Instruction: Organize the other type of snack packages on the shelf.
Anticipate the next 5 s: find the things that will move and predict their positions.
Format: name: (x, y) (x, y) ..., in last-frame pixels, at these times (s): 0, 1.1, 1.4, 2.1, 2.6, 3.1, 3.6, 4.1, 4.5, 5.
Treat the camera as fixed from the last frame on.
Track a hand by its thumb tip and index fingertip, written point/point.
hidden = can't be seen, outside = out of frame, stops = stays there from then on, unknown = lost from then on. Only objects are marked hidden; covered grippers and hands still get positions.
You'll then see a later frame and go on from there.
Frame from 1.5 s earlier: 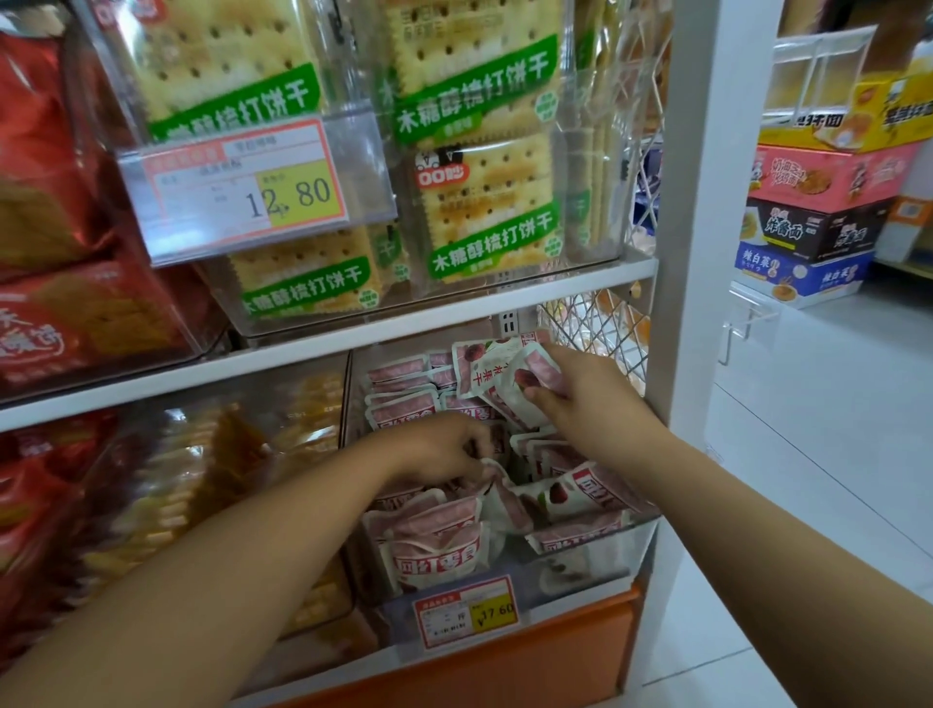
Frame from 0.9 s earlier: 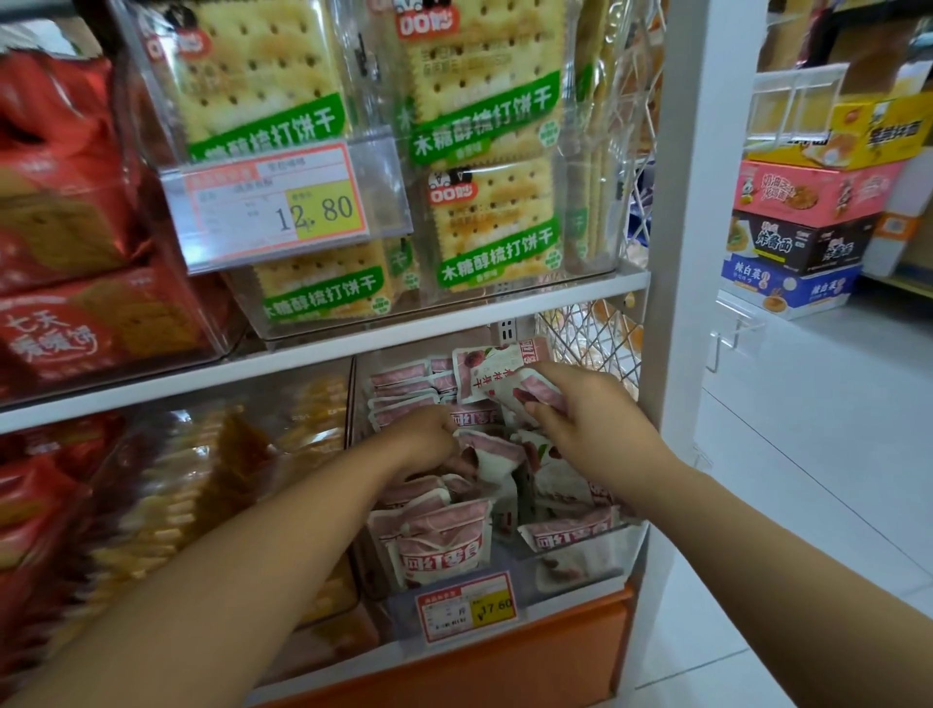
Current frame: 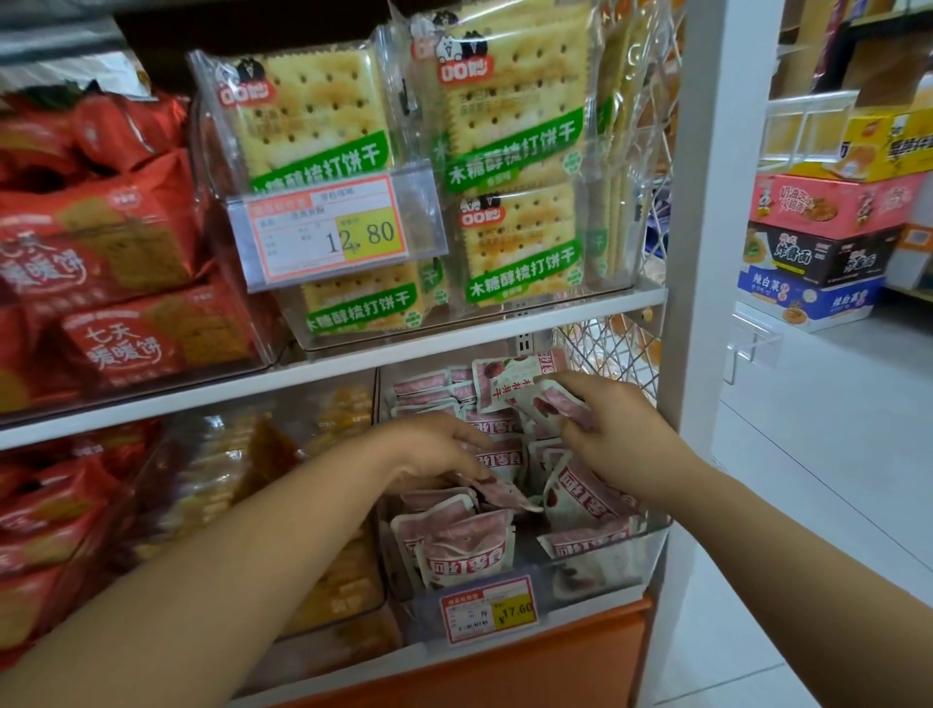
pink and white snack packet: (554, 404) (495, 422) (501, 452) (485, 430) (510, 453) (543, 453) (516, 460) (469, 472) (469, 472) hidden
pink and white snack packet: (500, 493) (479, 462) (467, 494) (432, 463) (473, 440) (406, 454) stops
left hand: (491, 477)/(493, 445) (450, 453)/(424, 413) (441, 444)/(399, 366) (426, 401)/(436, 378) (470, 439)/(475, 441) (453, 472)/(446, 509) (430, 497)/(447, 510) (412, 516)/(444, 502) (410, 523)/(444, 500) (412, 525)/(440, 508)
right hand: (557, 411)/(534, 390) (505, 431)/(470, 417) (485, 430)/(488, 439) (463, 439)/(481, 394) (501, 460)/(500, 408) (538, 435)/(537, 384) (517, 447)/(485, 405) (416, 439)/(422, 449) (411, 486)/(405, 484) (439, 506)/(438, 504)

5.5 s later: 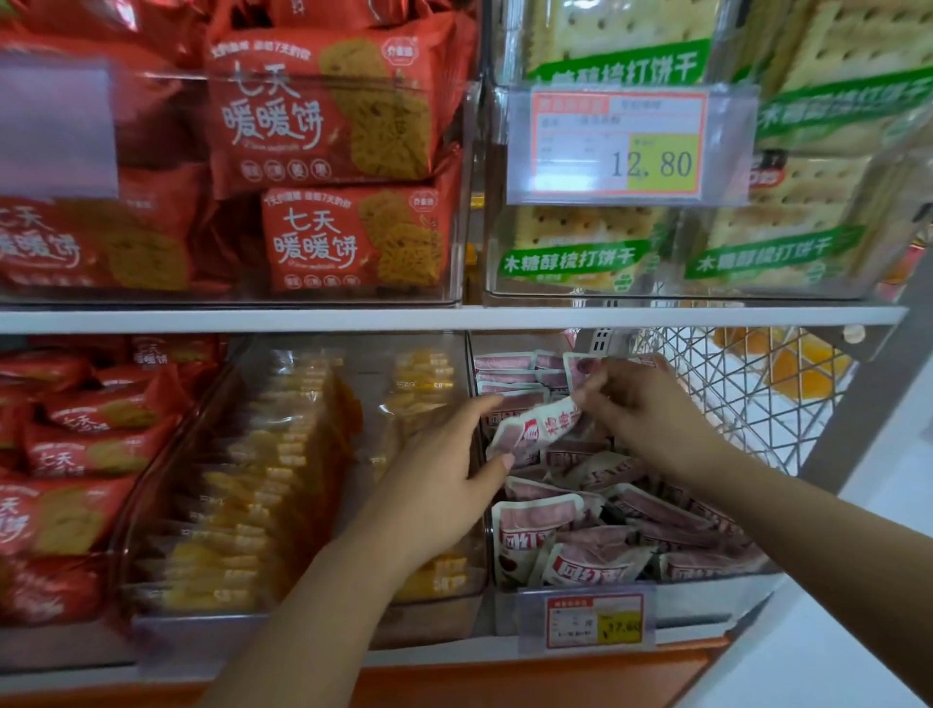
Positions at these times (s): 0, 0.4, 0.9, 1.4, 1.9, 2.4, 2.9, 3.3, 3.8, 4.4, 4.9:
pink and white snack packet: (535, 429) (504, 383) (448, 381) (467, 378) (464, 377) (479, 384) (498, 400) (551, 399) (595, 416) (529, 440) (538, 445)
pink and white snack packet: hidden hidden hidden (542, 423) (560, 406) (593, 406) (564, 408) (579, 426) (600, 393) (536, 418) (532, 435)
left hand: (517, 443)/(512, 375) (473, 385)/(471, 392) (430, 373)/(440, 380) (447, 374)/(455, 365) (444, 367)/(448, 354) (457, 371)/(462, 361) (479, 349)/(502, 358) (562, 417)/(534, 348) (582, 442)/(584, 325) (490, 423)/(503, 386) (493, 426)/(509, 407)
right hand: (573, 390)/(580, 404) (584, 356)/(565, 387) (531, 458)/(527, 462) (538, 411)/(538, 423) (583, 364)/(575, 382) (613, 396)/(613, 363) (578, 417)/(585, 381) (563, 426)/(585, 350) (573, 445)/(568, 389) (534, 453)/(514, 397) (515, 433)/(515, 404)

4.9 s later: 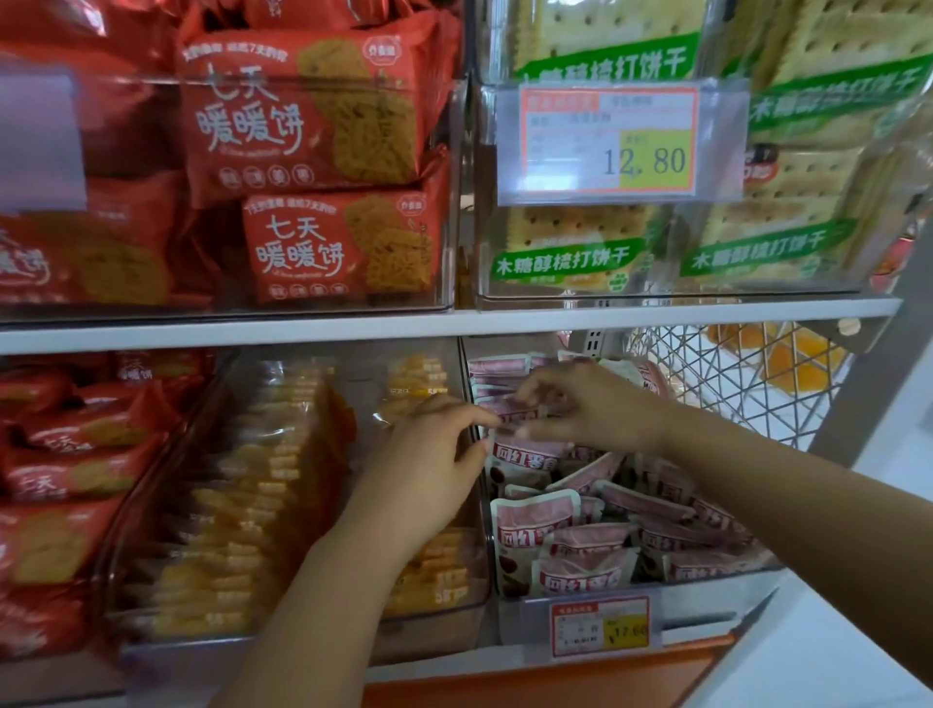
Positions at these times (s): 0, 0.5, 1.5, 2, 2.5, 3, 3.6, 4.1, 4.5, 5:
pink and white snack packet: (586, 476) (601, 499) (552, 482) (543, 489) (533, 479) (532, 489) (543, 477) hidden hidden hidden
pink and white snack packet: (590, 539) (590, 539) (590, 539) (590, 539) (590, 539) (590, 539) (593, 536) (563, 527) (561, 544) hidden
left hand: (490, 430)/(505, 410) (560, 506)/(544, 507) (525, 512)/(571, 514) (535, 498)/(558, 499) (542, 552)/(559, 533) (529, 541)/(565, 538) (532, 526)/(519, 512) (529, 461)/(533, 465) (557, 465)/(574, 452) (626, 539)/(611, 545)
right hand: (512, 436)/(511, 406) (604, 492)/(591, 496) (560, 445)/(547, 451) (512, 473)/(507, 447) (574, 458)/(557, 454) (556, 456)/(549, 458) (605, 526)/(599, 521) (569, 495)/(563, 504) (572, 502)/(541, 503) (664, 553)/(633, 546)

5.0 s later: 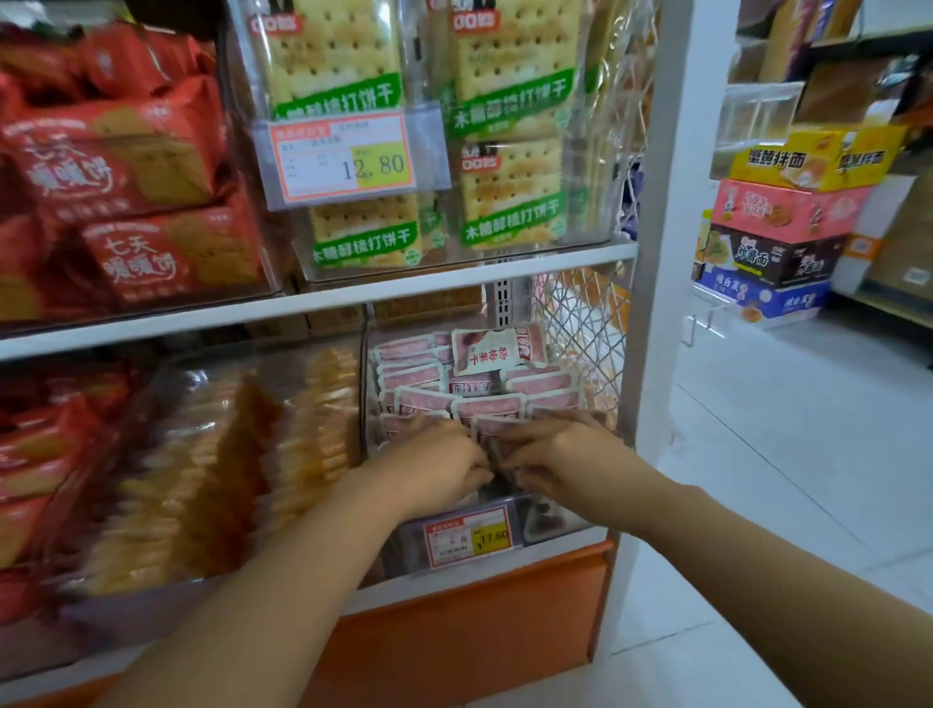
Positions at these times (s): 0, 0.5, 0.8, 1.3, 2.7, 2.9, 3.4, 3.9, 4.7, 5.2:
left hand: (492, 468)/(489, 478) (487, 466)/(492, 440) (513, 452)/(513, 431) (524, 436)/(528, 445) (452, 473)/(438, 491) (460, 455)/(466, 465) (521, 484)/(527, 468) (488, 454)/(498, 429) (468, 429)/(477, 432) (459, 383)/(439, 403)
right hand: (518, 473)/(498, 473) (536, 472)/(532, 464) (616, 468)/(591, 446) (603, 447)/(598, 451) (514, 435)/(526, 440) (514, 428)/(508, 429) (584, 434)/(540, 441) (515, 373)/(486, 379) (473, 405)/(477, 404) (489, 354)/(511, 312)

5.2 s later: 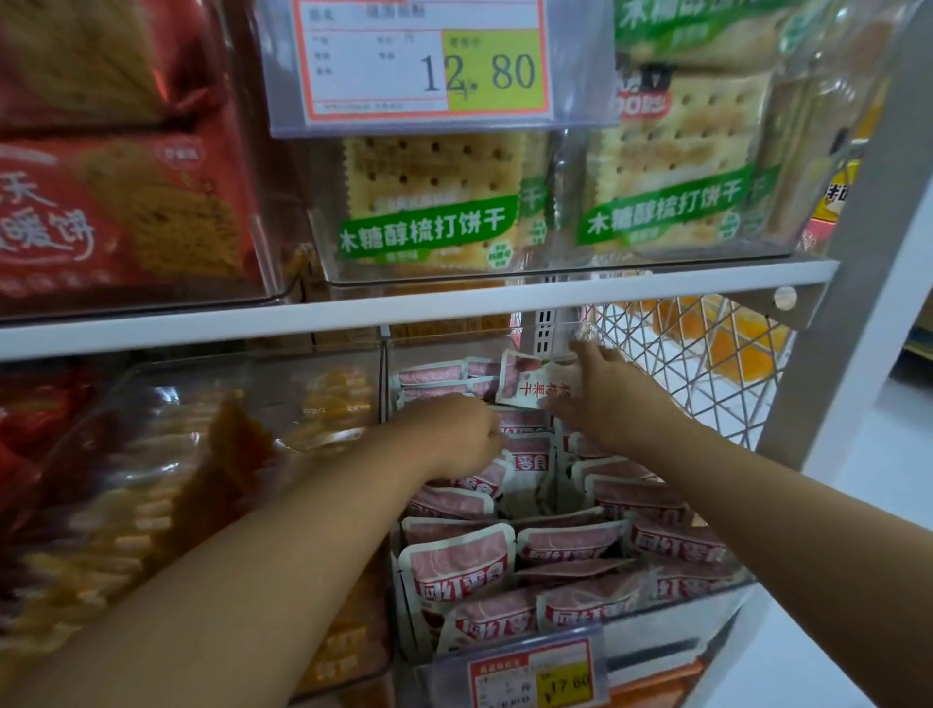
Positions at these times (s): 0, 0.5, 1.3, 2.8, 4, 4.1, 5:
pink and white dried bayberry packet: (542, 382) (536, 391) (517, 457) (528, 452) stops
left hand: (505, 432)/(480, 458) (512, 466)/(464, 468) (468, 458)/(431, 473) (416, 433)/(424, 438) (441, 442)/(415, 439) (437, 439)/(414, 432) (520, 597)/(493, 561)
right hand: (544, 396)/(571, 342) (539, 408)/(551, 327) (512, 478)/(487, 427) (526, 425)/(512, 415) (513, 429)/(522, 420) (516, 426)/(521, 420) (584, 586)/(541, 540)

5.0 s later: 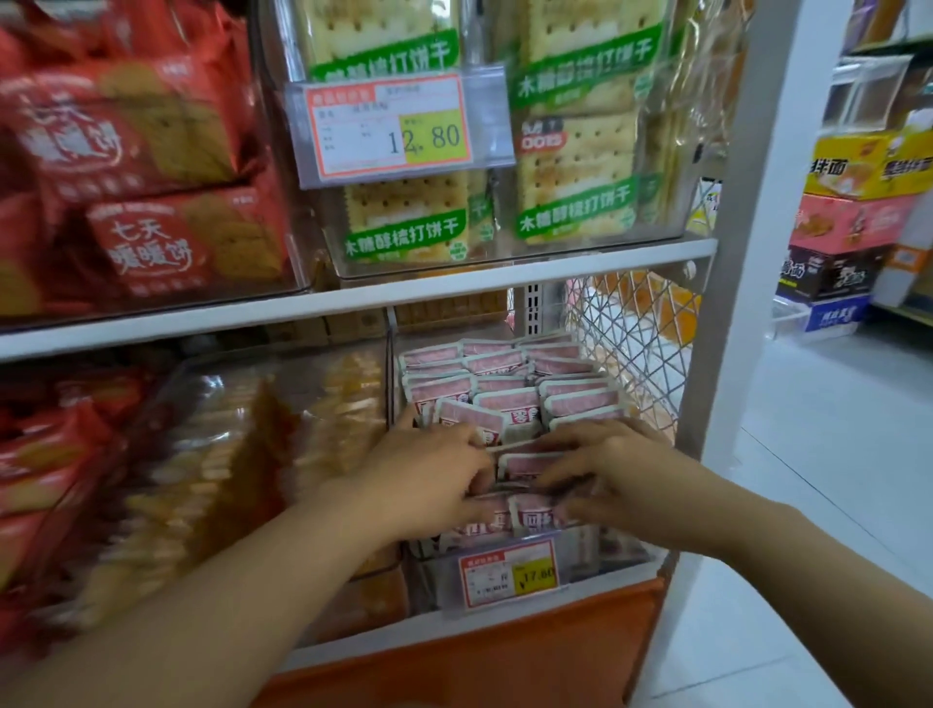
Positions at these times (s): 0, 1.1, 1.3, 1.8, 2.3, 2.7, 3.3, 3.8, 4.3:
left hand: (499, 513)/(479, 490) (471, 411)/(457, 407) (448, 410)/(436, 410) (479, 386)/(443, 412) (450, 418)/(417, 419) (414, 395)/(408, 387) (470, 393)/(482, 370) (607, 485)/(609, 440) (633, 476)/(649, 395)
right hand: (546, 501)/(514, 471) (537, 468)/(516, 399) (537, 468)/(515, 402) (537, 467)/(514, 402) (536, 467)/(513, 402) (538, 466)/(513, 402) (563, 466)/(539, 421) (655, 473)/(629, 466) (720, 411)/(734, 452)

